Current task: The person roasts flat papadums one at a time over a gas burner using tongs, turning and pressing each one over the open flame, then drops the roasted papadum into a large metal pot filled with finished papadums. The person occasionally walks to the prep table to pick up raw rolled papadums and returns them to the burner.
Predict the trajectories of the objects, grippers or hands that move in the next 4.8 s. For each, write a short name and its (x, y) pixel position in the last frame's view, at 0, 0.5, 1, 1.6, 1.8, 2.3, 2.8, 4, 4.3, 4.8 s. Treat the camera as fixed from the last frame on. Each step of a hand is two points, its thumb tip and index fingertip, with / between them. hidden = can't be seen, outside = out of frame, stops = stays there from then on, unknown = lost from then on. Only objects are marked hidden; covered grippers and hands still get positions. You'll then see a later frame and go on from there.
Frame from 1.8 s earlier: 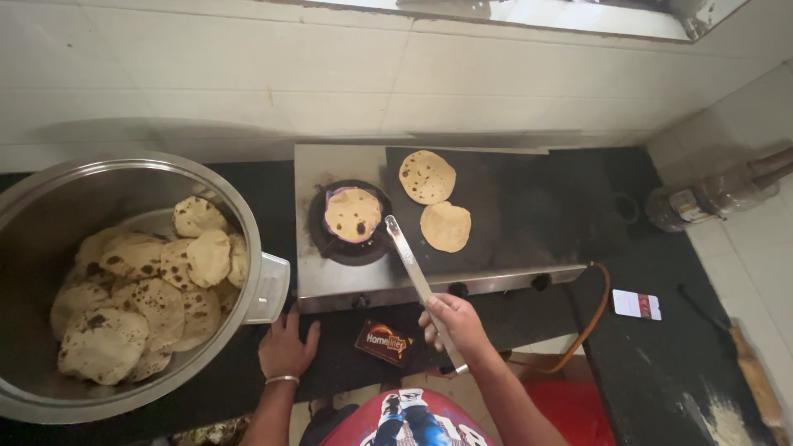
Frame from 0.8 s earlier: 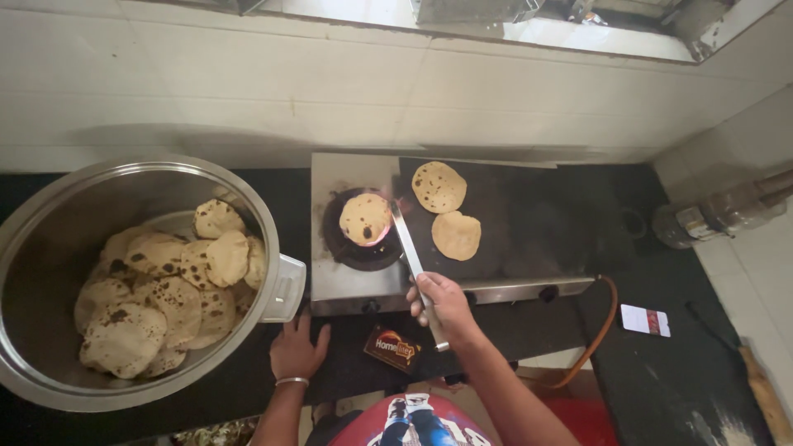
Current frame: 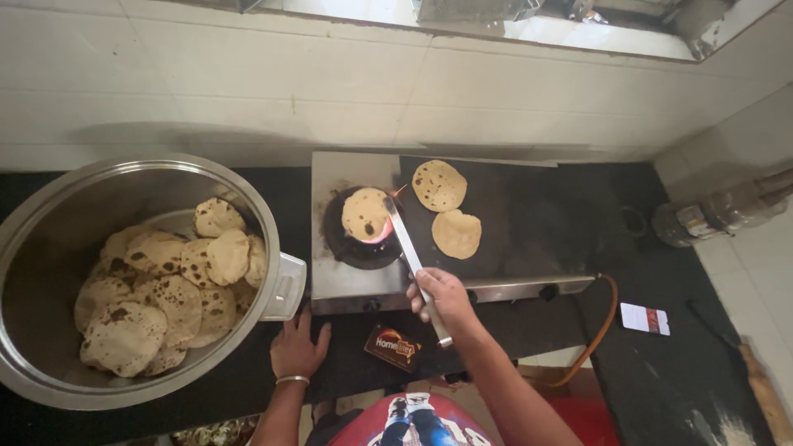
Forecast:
long steel tongs: (419, 273) (402, 279) (432, 297) (395, 277) (345, 302) (496, 258) (483, 245) (429, 323) (431, 316) (429, 323)
small dark-spotted papadum: (365, 214) (376, 216) (381, 209) (351, 190) (238, 220) (195, 277) stops
large speckled papadum: (439, 186) (439, 186) (439, 186) (439, 186) (439, 186) (439, 186) (437, 183) (365, 226) stops
right hand: (421, 271)/(413, 278) (415, 308)/(426, 289) (441, 295)/(429, 308) (398, 277)/(391, 285) (364, 306)/(359, 310) (500, 252)/(488, 262) (485, 242)/(476, 250) (436, 323)/(429, 340) (437, 315)/(426, 324) (435, 322)/(427, 337)

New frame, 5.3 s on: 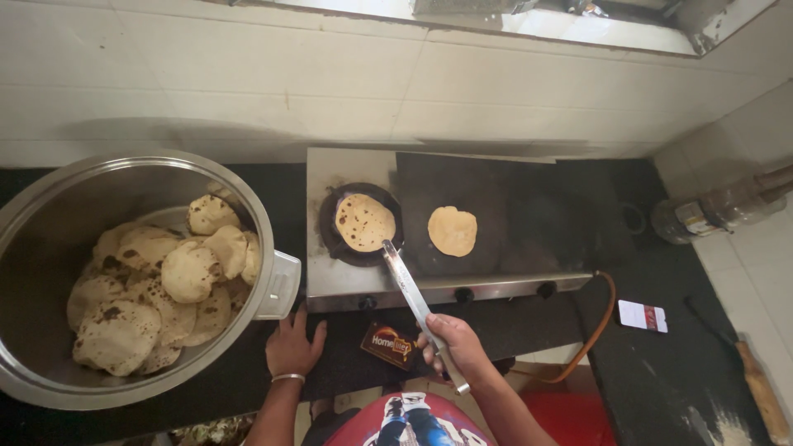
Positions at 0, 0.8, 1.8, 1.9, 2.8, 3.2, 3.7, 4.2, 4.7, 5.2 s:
long steel tongs: (424, 316) (409, 251) (480, 317) (476, 305) (484, 321) (442, 288) (403, 317) (411, 334) (408, 333) (390, 301)
large speckled papadum: (364, 222) (381, 161) (205, 240) stops
plain notched papadum: (452, 230) (452, 230) (451, 232) (452, 230) (441, 223) (420, 207) (363, 220) stops
left hand: (323, 324)/(303, 302) (322, 325)/(300, 305) (323, 326)/(301, 307) (322, 327)/(301, 308) (321, 326)/(300, 309) (321, 326)/(301, 308) (321, 327)/(300, 308) (321, 327)/(300, 308) (314, 344)/(297, 322) (249, 376)/(234, 374)
right hand: (432, 316)/(421, 328) (412, 269)/(412, 260) (488, 323)/(474, 325) (483, 310)/(471, 313) (492, 326)/(480, 329) (448, 289)/(437, 295) (411, 322)/(402, 327) (420, 337)/(408, 343) (418, 337)/(407, 349) (396, 300)/(385, 312)

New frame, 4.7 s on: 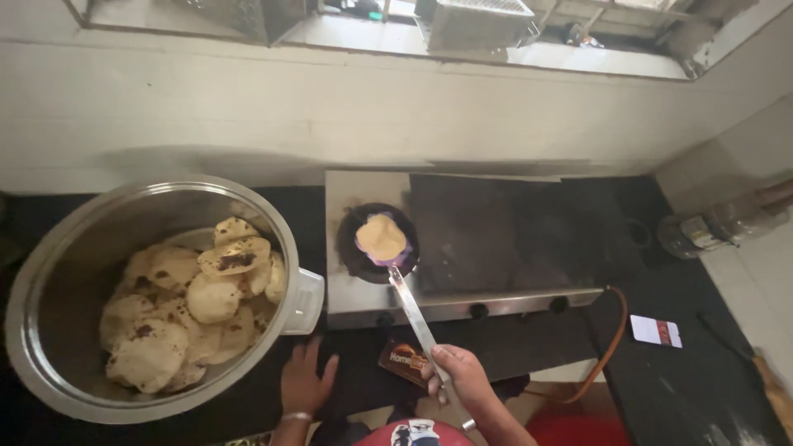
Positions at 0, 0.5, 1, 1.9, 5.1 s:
long steel tongs: (428, 344) (409, 314) (424, 281) (414, 325) (411, 318)
plain notched papadum: (380, 238) (379, 237) (399, 213) (387, 239) (386, 235)
left hand: (334, 358)/(317, 337) (270, 392)/(255, 390) (264, 393)/(250, 390) (265, 388)/(247, 368) (270, 393)/(256, 369)
right hand: (437, 348)/(427, 361) (415, 312)/(404, 325) (427, 307)/(436, 297) (419, 327)/(409, 334) (420, 319)/(407, 328)

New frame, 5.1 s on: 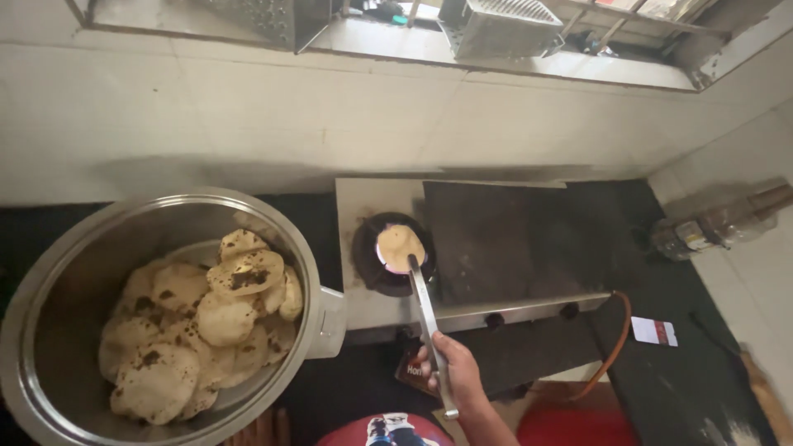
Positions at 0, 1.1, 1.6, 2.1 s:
long steel tongs: (430, 332) (433, 331) (425, 348) (429, 333)
right hand: (440, 333)/(426, 343) (442, 332)/(427, 341) (433, 348)/(422, 362) (437, 336)/(423, 353)

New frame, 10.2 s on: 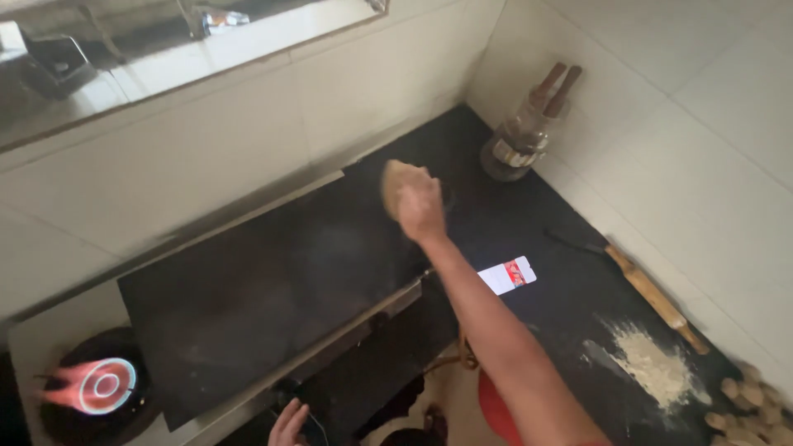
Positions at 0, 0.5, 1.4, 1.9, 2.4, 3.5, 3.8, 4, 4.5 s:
raw rolled papadum: (395, 190) (374, 199) (374, 199) (374, 199) (374, 199) (374, 199) hidden hidden hidden
raw rolled papadum: hidden hidden outside (557, 392) (436, 372) (390, 256) stops
left hand: (305, 422)/(306, 399) (305, 437)/(319, 431) (457, 433)/(442, 436) (503, 402)/(522, 402) (477, 408)/(473, 367) (418, 408)/(428, 410) (477, 407)/(469, 414) (504, 409)/(489, 411) (500, 412)/(496, 407)
right hand: (408, 199)/(407, 183) (549, 395)/(550, 381) outside (607, 444)/(609, 439) (473, 369)/(448, 357) outside outside outside outside

